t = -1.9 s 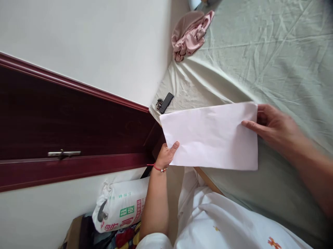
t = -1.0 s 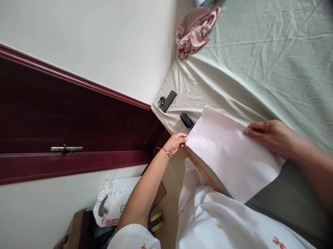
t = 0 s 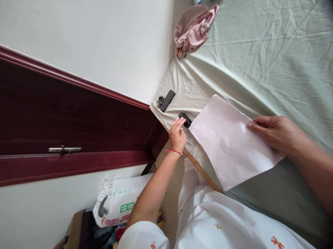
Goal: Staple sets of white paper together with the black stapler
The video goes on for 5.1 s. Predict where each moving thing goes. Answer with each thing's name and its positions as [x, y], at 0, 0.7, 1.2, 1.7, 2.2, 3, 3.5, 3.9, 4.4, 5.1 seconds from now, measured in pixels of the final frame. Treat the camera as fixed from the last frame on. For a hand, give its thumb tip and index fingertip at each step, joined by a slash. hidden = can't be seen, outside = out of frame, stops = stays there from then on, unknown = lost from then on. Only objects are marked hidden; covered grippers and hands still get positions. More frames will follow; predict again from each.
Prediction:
stack of white paper: [233, 142] [233, 141] [233, 139] [233, 139] [232, 138] [226, 137] [230, 139] [233, 133] [234, 135] [230, 138]
left hand: [181, 130]/[187, 121] [185, 136]/[190, 130] unknown
right hand: [246, 126]/[247, 132] [245, 127]/[247, 132] [246, 127]/[247, 133] [245, 127]/[246, 131] [245, 127]/[246, 131] [242, 127]/[243, 130] [244, 129]/[249, 133] [253, 123]/[251, 122] [248, 123]/[248, 128] [246, 126]/[249, 129]

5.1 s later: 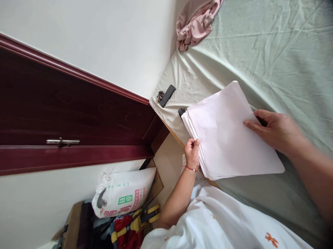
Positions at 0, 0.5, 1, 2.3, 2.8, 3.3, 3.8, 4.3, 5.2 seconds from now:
stack of white paper: [229, 135] [234, 134] [234, 135] [233, 133] [230, 139] [231, 139] [233, 142] stops
left hand: [199, 140]/[197, 143] [197, 139]/[192, 138] [198, 139]/[190, 136] [198, 140]/[197, 141] [198, 139]/[197, 141] [199, 140]/[197, 141] [200, 140]/[198, 141] [200, 140]/[198, 140] [199, 140]/[198, 138]
right hand: [245, 122]/[249, 126] [251, 120]/[252, 124] [250, 121]/[251, 124] [255, 118]/[252, 116] [248, 122]/[247, 123] [248, 122]/[248, 123] [252, 122]/[246, 122] [250, 124]/[245, 126] [249, 125]/[245, 127]

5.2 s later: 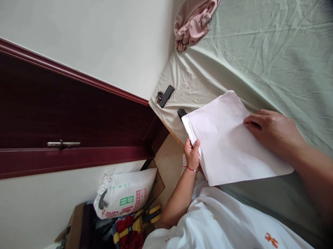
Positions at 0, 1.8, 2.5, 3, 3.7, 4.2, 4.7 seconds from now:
stack of white paper: [232, 141] [194, 106] [213, 134] [231, 161] [211, 130] [212, 126] [218, 127]
left hand: [199, 140]/[197, 138] [177, 132]/[174, 127] unknown
right hand: [248, 124]/[244, 126] [234, 149]/[225, 136] [245, 135]/[239, 135] [238, 144]/[232, 139] [238, 145]/[235, 139] [235, 135]/[245, 142] [237, 133]/[241, 139]

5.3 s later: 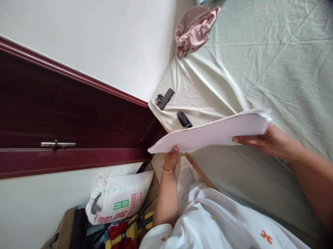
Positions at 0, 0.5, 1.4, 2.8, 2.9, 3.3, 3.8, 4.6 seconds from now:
stack of white paper: [213, 133] [215, 128] [224, 160] [235, 148] [235, 148] [230, 145] [230, 142] [232, 142]
left hand: [178, 146]/[175, 137] [183, 141]/[183, 135] [187, 146]/[187, 151] [194, 131]/[188, 136] [194, 131]/[188, 136] [190, 129]/[184, 133] [186, 128]/[185, 129] [182, 133]/[188, 121]
right hand: [235, 142]/[235, 140] [237, 130]/[239, 133] [236, 138]/[233, 131] [242, 126]/[243, 133] [241, 126]/[242, 133] [238, 128]/[238, 131] [240, 128]/[239, 130] [241, 126]/[240, 130]

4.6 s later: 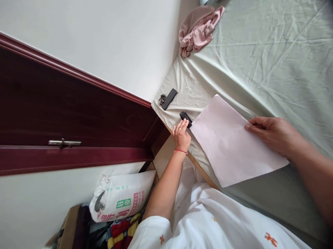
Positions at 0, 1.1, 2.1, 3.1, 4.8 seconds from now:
stack of white paper: [234, 142] [227, 139] [227, 144] stops
left hand: [184, 133]/[190, 121] [196, 141]/[200, 139] [196, 139]/[197, 138] [193, 140]/[189, 136] [191, 138]/[191, 142]
right hand: [243, 126]/[242, 130] [242, 126]/[242, 129] [242, 130]/[254, 135] [243, 129]/[252, 135] [243, 129]/[249, 135]

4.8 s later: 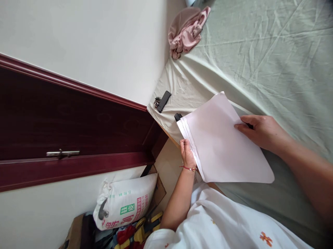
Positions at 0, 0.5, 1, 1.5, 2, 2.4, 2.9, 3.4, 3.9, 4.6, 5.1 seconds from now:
stack of white paper: [223, 142] [224, 143] [225, 145] [226, 141] [227, 147] [227, 144] [226, 141] stops

